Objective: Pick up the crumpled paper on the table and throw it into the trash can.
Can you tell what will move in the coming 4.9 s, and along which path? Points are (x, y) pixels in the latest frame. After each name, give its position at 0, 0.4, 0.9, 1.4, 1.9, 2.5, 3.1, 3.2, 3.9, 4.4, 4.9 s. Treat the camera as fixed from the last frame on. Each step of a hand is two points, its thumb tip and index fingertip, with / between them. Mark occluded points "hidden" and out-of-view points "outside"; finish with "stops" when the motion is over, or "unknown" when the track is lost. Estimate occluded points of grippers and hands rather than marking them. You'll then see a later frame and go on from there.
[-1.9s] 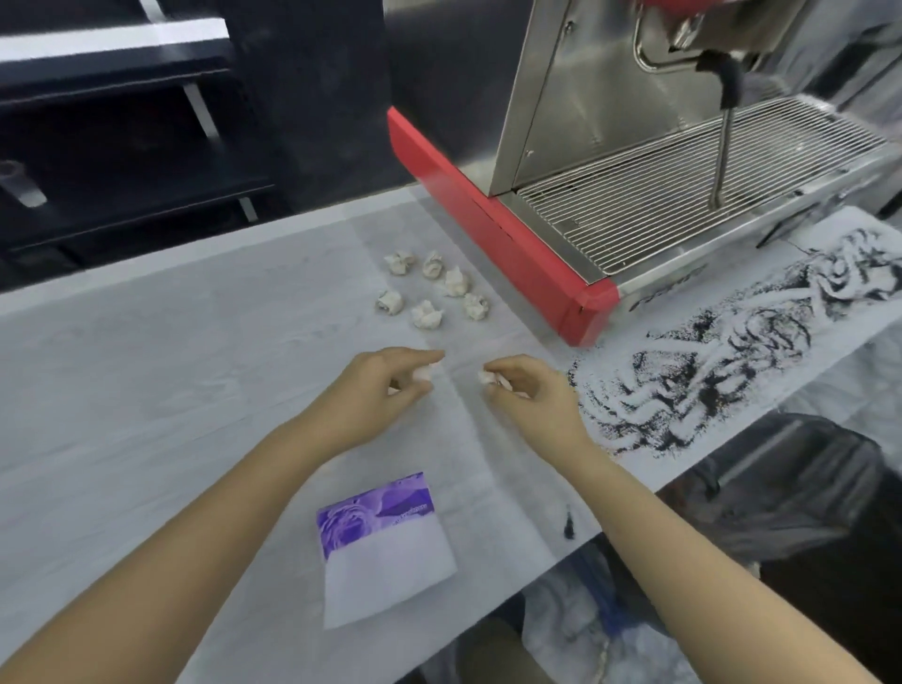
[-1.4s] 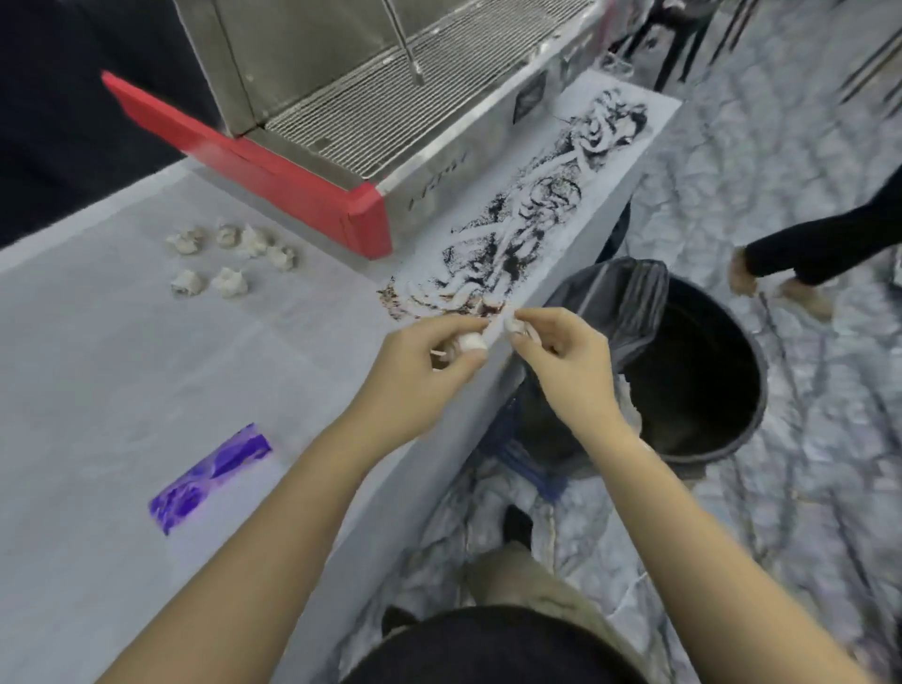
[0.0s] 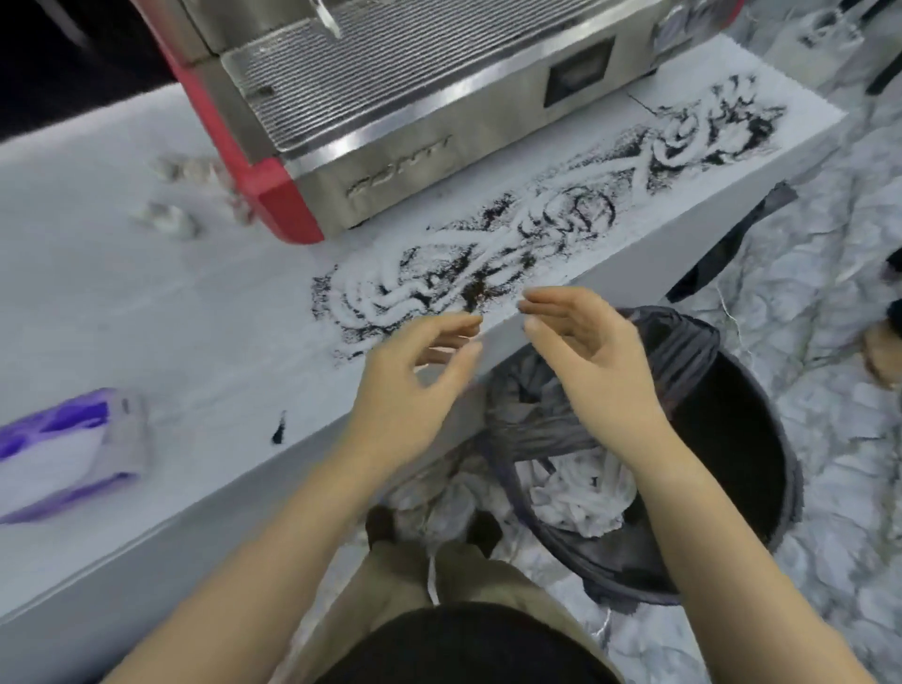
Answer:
crumpled white paper ball: (176, 221) (176, 221) (178, 247) (179, 275) (376, 325) (582, 391) hidden hidden hidden hidden hidden
crumpled white paper ball: (241, 210) (241, 210) (239, 240) (236, 273) (467, 331) (608, 397) hidden hidden hidden hidden hidden
crumpled white paper ball: (148, 216) (148, 216) (148, 216) (148, 216) (148, 216) (148, 216) (148, 216) (148, 216) (163, 251) (176, 284) (552, 381)
crumpled white paper ball: (221, 176) (221, 176) (221, 176) (221, 176) (221, 176) (221, 176) (221, 176) (221, 176) (209, 187) (239, 291) (599, 383)
left hand: (476, 343)/(482, 317) (145, 286)/(152, 263) (150, 229)/(155, 187) (158, 280)/(184, 268) (382, 331)/(402, 309) (576, 415)/(582, 359) (278, 297)/(280, 266) (183, 276)/(181, 245) (139, 227)/(148, 198) (159, 282)/(174, 259) (561, 386)/(580, 372)
right hand: (531, 319)/(525, 294) (214, 265)/(207, 249) (214, 228)/(197, 178) (233, 279)/(221, 276) (451, 331)/(455, 307) (595, 433)/(620, 376) (324, 294)/(316, 273) (235, 284)/(226, 265) (203, 210)/(203, 192) (216, 293)/(204, 287) (596, 387)/(595, 367)

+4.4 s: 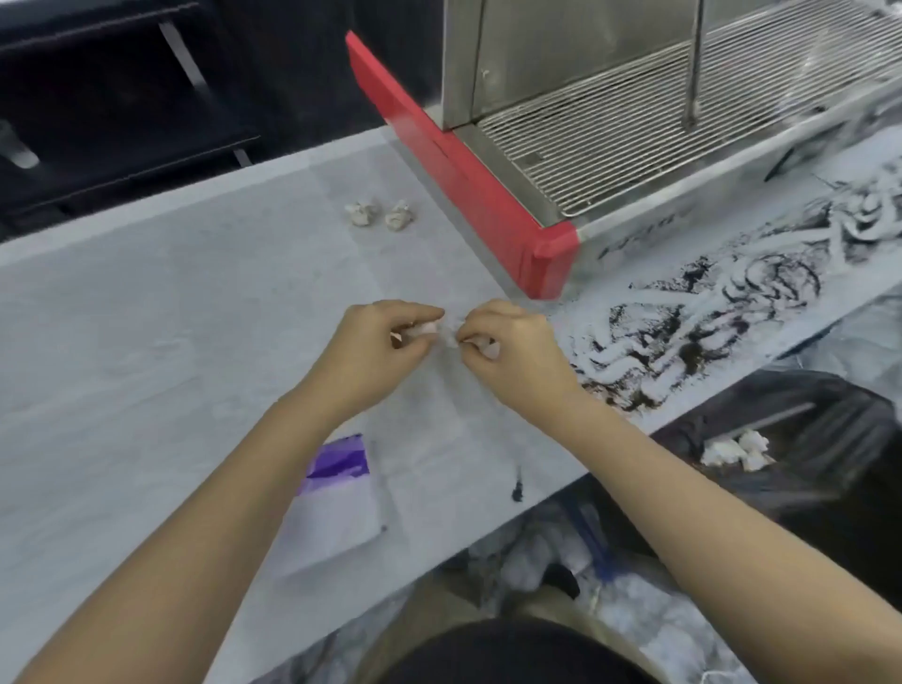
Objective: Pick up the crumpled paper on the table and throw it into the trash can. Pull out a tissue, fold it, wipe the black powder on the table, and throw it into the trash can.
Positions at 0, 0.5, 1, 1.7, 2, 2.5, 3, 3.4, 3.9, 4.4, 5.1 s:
crumpled white paper ball: (420, 331) (800, 457) (750, 453) hidden hidden hidden hidden hidden hidden hidden hidden
crumpled white paper ball: (481, 343) (835, 461) (781, 455) hidden hidden hidden hidden hidden hidden hidden hidden
crumpled white paper ball: (362, 213) (362, 213) (362, 213) (362, 213) (362, 213) (397, 262) (450, 336) (744, 420) hidden hidden hidden
crumpled white paper ball: (399, 216) (399, 216) (399, 216) (399, 216) (399, 216) (452, 273) (534, 364) (788, 451) hidden hidden hidden
left hand: (431, 333)/(442, 310) (835, 467)/(845, 452) (776, 461)/(754, 423) (526, 323)/(532, 296) (347, 211)/(344, 179) (365, 238)/(378, 218) (468, 339)/(484, 317) (772, 428)/(782, 407) (747, 466)/(760, 429) (727, 446)/(720, 406) (341, 576)/(256, 451)
right hand: (473, 346)/(463, 339) (841, 467)/(835, 445) (780, 476)/(782, 423) (576, 318)/(560, 290) (388, 244)/(377, 203) (401, 237)/(394, 219) (514, 355)/(508, 332) (793, 443)/(793, 428) (786, 489)/(797, 435) (761, 452)/(757, 408) (342, 559)/(311, 494)

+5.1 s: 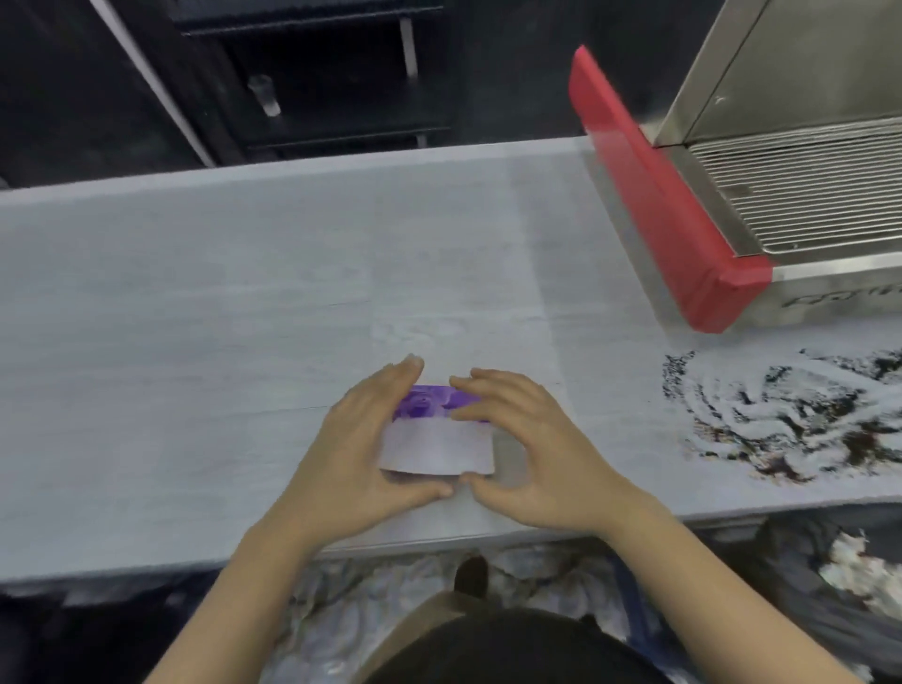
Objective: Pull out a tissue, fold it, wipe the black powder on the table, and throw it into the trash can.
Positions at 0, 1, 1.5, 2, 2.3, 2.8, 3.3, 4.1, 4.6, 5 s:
purple tissue pack: (438, 427) (479, 443) (447, 386) (432, 382) stops
white tissue sheet: (437, 446) (498, 398) (598, 350) (668, 379) (654, 386) (562, 279) (531, 275) (534, 264) (549, 246) (537, 325)
left hand: (453, 488)/(420, 361) (515, 466)/(484, 353) (493, 430)/(439, 295) (637, 400)/(646, 363) (580, 381)/(611, 373) (531, 271)/(542, 252) (514, 275)/(516, 271) (501, 262)/(513, 255) (516, 237)/(532, 232) (492, 302)/(516, 311)
right hand: (459, 474)/(450, 412) (497, 381)/(529, 413) (616, 336)/(595, 310) (707, 380)/(690, 342) (707, 389)/(698, 381) (594, 272)/(593, 258) (553, 279)/(552, 282) (583, 269)/(566, 262) (591, 264)/(579, 255) (586, 346)/(572, 334)

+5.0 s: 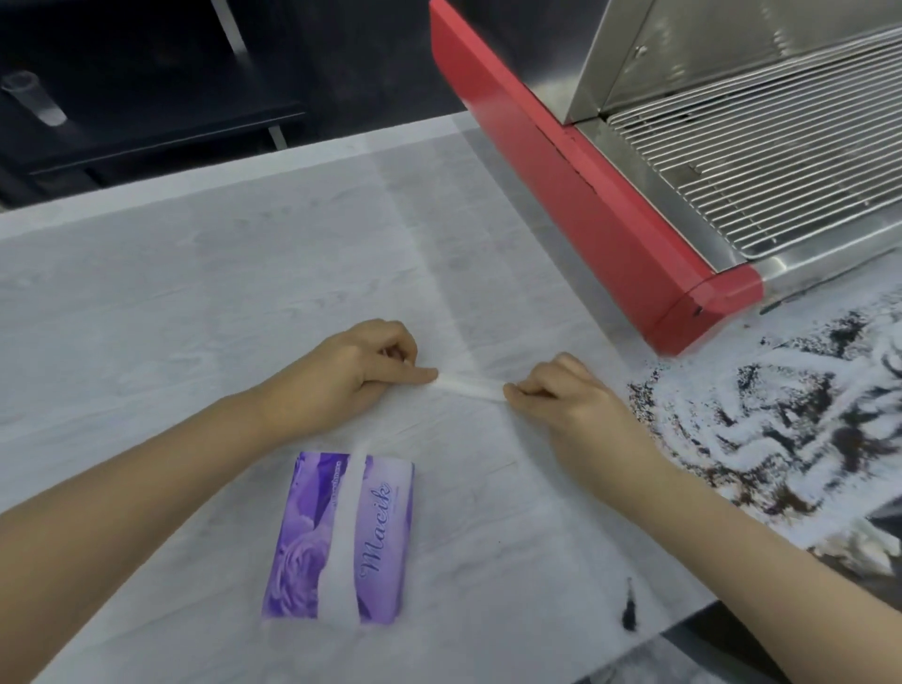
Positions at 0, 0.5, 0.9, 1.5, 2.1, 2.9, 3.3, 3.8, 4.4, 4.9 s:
purple tissue pack: (341, 536) (341, 536) (336, 515) (257, 457) (228, 429) stops
white tissue sheet: (469, 386) (445, 342) (491, 480) (374, 421) (497, 445) (474, 453) (614, 485) (615, 608) (665, 587) (755, 466)
left hand: (402, 371)/(438, 373) (382, 349)/(413, 338) (472, 565)/(482, 526) (363, 494)/(355, 452) (458, 509)/(456, 467) (411, 518)/(434, 475) (554, 540)/(584, 508) (527, 655)/(569, 614) (596, 600)/(630, 586) (682, 455)/(719, 458)
right hand: (537, 398)/(516, 386) (539, 315)/(502, 321) (508, 394)/(486, 423) (397, 353)/(374, 375) (550, 412)/(525, 412) (528, 420)/(502, 422) (671, 441)/(638, 448) (700, 571)/(655, 571) (760, 579)/(706, 565) (854, 470)/(795, 456)

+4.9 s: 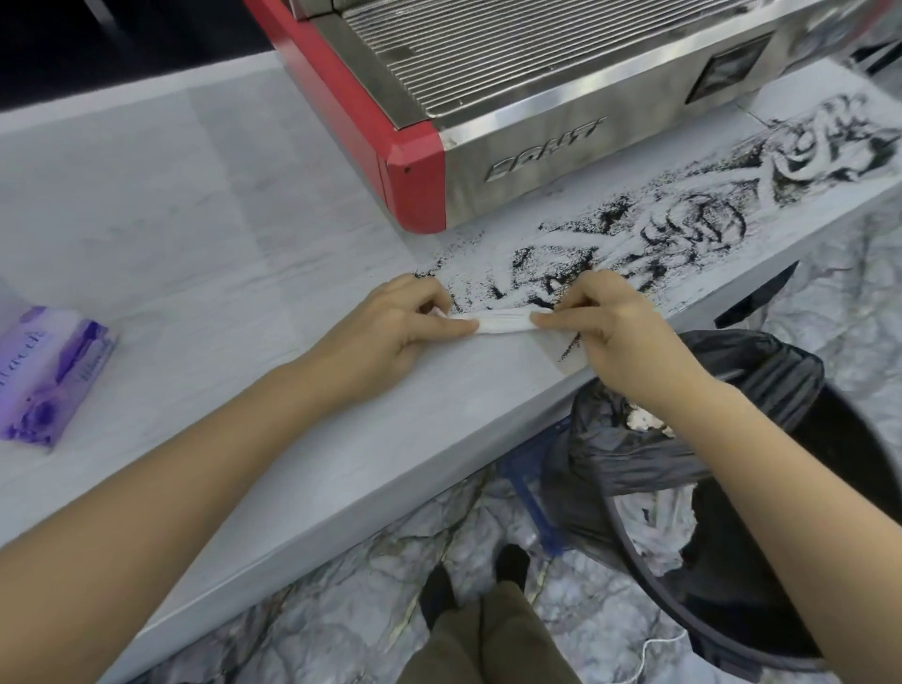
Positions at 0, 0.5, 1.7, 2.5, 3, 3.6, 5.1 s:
white tissue sheet: (503, 322) (536, 339) (483, 288) (450, 293) (530, 280) (636, 231) (744, 135)
black powder: (669, 226) (666, 234) (653, 242) (652, 247) (647, 269) (714, 224) (733, 189)
left hand: (435, 318)/(473, 319) (469, 352)/(509, 345) (415, 317)/(454, 299) (409, 341)/(426, 315) (526, 334)/(524, 308) (647, 286)/(646, 253) (739, 147)/(728, 142)
right hand: (581, 312)/(541, 311) (605, 331)/(573, 332) (554, 268)/(522, 275) (492, 257)/(472, 264) (545, 246)/(529, 245) (647, 182)/(625, 199) (784, 112)/(759, 115)

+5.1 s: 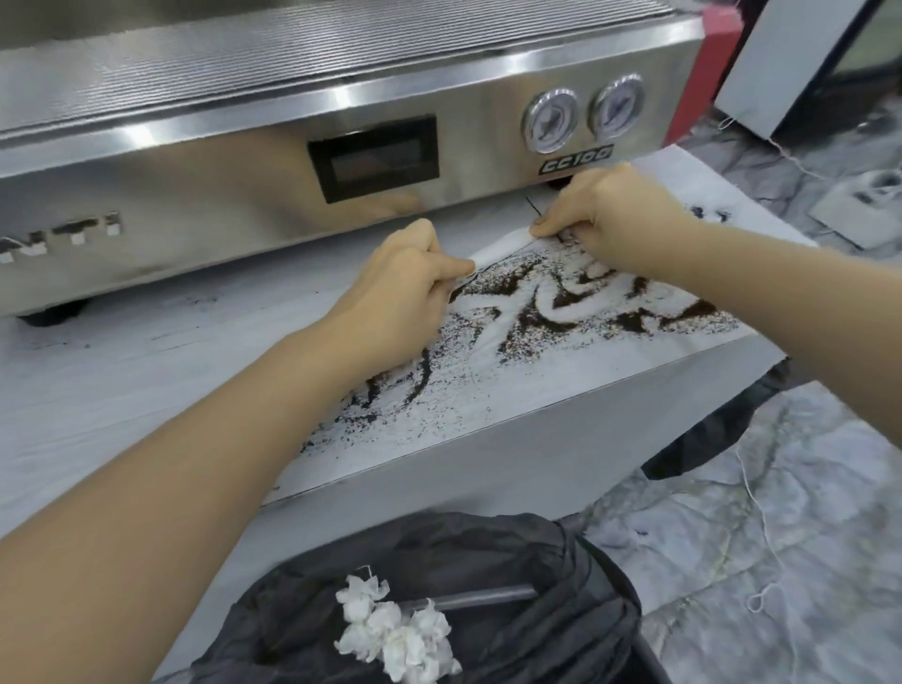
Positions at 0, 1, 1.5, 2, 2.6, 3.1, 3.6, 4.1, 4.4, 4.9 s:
white tissue sheet: (502, 248) (653, 210) (709, 216) (734, 234) (707, 262) (648, 282) (607, 290) (557, 306) (515, 318) (442, 339)
black powder: (514, 317) (615, 294) (622, 300) (604, 299) (527, 321) (436, 343) (430, 350) (421, 351) (414, 357) (386, 371)
left hand: (460, 265)/(468, 255) (621, 216)/(632, 216) (664, 222)/(685, 213) (660, 219)/(697, 216) (644, 227)/(683, 225) (589, 241)/(620, 239) (560, 247)/(580, 243) (515, 259)/(535, 256) (476, 268)/(497, 267) (407, 288)/(431, 283)
right hand: (575, 222)/(540, 223) (718, 193)/(688, 192) (784, 208)/(751, 212) (843, 252)/(775, 244) (807, 314)/(766, 301) (765, 346)/(716, 322) (712, 354)/(658, 336) (648, 376)/(608, 352) (592, 391)/(563, 363) (509, 418)/(485, 390)

